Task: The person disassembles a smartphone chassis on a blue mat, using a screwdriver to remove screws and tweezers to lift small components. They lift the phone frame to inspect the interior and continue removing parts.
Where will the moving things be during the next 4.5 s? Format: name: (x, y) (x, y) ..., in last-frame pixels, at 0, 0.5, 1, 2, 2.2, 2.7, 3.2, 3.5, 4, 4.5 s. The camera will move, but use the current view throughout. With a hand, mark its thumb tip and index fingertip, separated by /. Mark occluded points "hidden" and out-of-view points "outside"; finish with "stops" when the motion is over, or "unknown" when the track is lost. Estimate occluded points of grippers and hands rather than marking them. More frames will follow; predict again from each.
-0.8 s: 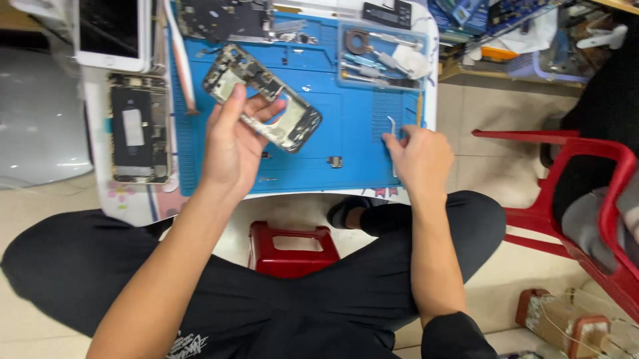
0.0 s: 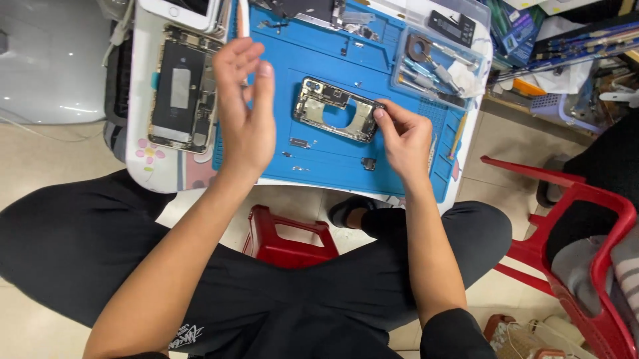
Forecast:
gray precision screwdriver: (442, 76) (442, 76) (442, 76) (468, 88) (445, 123) (399, 120) (468, 87) (466, 65) (449, 69) (449, 69)
silver precision screwdriver: (452, 55) (452, 55) (452, 55) (452, 55) (452, 55) (452, 55) (452, 55) (452, 55) (449, 49) (480, 61)
left hand: (264, 70)/(253, 44) (315, 114)/(309, 94) (345, 132)/(346, 107) (350, 139)/(361, 115) (347, 139)/(356, 118) stops
right hand: (379, 110)/(376, 99) (370, 104)/(367, 100) (423, 86)/(419, 84) (458, 87)/(466, 80) (433, 117)/(438, 112) (389, 117)/(392, 117) (452, 81)/(452, 81) (461, 68)/(465, 57) (465, 54)/(463, 50) (478, 59)/(482, 58)

